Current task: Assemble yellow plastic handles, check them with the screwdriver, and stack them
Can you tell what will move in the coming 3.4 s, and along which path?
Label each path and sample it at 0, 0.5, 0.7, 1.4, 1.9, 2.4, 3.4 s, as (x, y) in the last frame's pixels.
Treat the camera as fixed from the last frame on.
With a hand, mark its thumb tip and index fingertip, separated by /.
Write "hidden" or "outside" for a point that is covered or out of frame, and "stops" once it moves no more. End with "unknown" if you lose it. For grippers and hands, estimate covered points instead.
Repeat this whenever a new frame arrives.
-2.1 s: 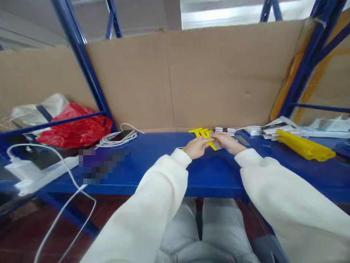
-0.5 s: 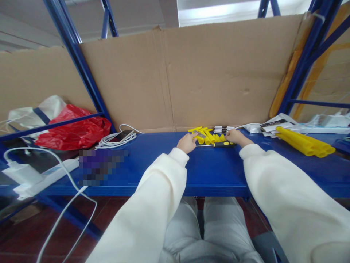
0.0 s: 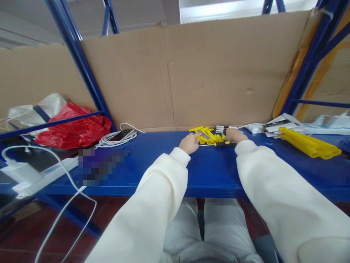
yellow plastic clamp plate: (224, 137) (223, 138) (224, 138) (227, 123) (223, 126) (212, 129) (208, 137)
left hand: (198, 139)/(201, 134) (199, 141)/(202, 135) (199, 141)/(202, 135) (200, 141)/(203, 135) (200, 141)/(203, 135) (201, 143)/(203, 132) (204, 143)/(204, 129)
right hand: (226, 139)/(225, 134) (223, 140)/(223, 135) (225, 140)/(224, 135) (229, 122)/(229, 122) (224, 123)/(221, 125) (208, 125)/(218, 130) (202, 136)/(213, 137)

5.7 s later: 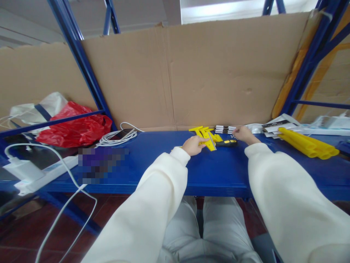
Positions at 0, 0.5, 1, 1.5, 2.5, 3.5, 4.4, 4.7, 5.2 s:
yellow plastic scraper handle: (208, 142) (209, 144) (209, 144) (207, 142) (205, 138) (192, 146) stops
left hand: (204, 145)/(208, 140) (205, 147)/(209, 142) (205, 147)/(209, 142) (204, 144)/(207, 139) (200, 141)/(203, 131) (201, 139)/(201, 136) (203, 139)/(203, 136) stops

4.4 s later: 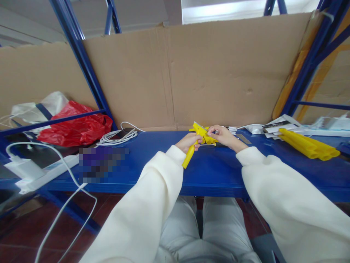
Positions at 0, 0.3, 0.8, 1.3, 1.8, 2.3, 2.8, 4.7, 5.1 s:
black and yellow screwdriver: (219, 145) (219, 145) (219, 145) (219, 145) (219, 145) (219, 145) (219, 145) (243, 123) (243, 121)
left hand: (203, 140)/(203, 136) (202, 140)/(203, 137) (203, 140)/(203, 137) (203, 139)/(203, 137) (203, 139)/(203, 137) (203, 139)/(203, 137) (204, 138)/(203, 136) (194, 137)/(192, 135) (192, 138)/(192, 137)
right hand: (205, 134)/(209, 135) (204, 134)/(208, 135) (204, 133)/(208, 135) (203, 133)/(207, 129) (203, 134)/(206, 129) (203, 134)/(206, 130) (203, 133)/(205, 131) (259, 110)/(263, 114) (260, 110)/(262, 113)

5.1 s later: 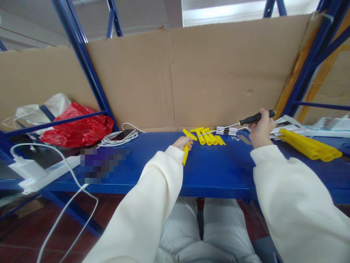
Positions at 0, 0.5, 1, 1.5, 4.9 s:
right hand: (261, 110)/(263, 114) (259, 110)/(263, 114) (260, 111)/(263, 113) (250, 105)/(254, 113) unknown

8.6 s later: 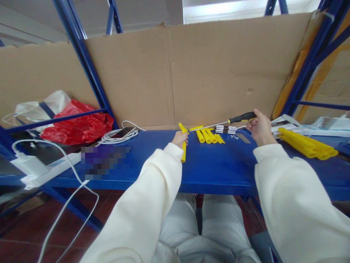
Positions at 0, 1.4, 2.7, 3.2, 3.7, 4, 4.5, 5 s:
black and yellow screwdriver: (232, 121) (229, 118) (231, 122) (233, 121) (229, 127) (221, 130) (209, 145) (209, 144)
right hand: (253, 106)/(257, 115) (251, 108)/(254, 114) (250, 107)/(253, 117) (255, 110)/(259, 115) (244, 111)/(253, 119) (232, 119)/(238, 123) (217, 138)/(223, 140) (239, 139)/(235, 138)

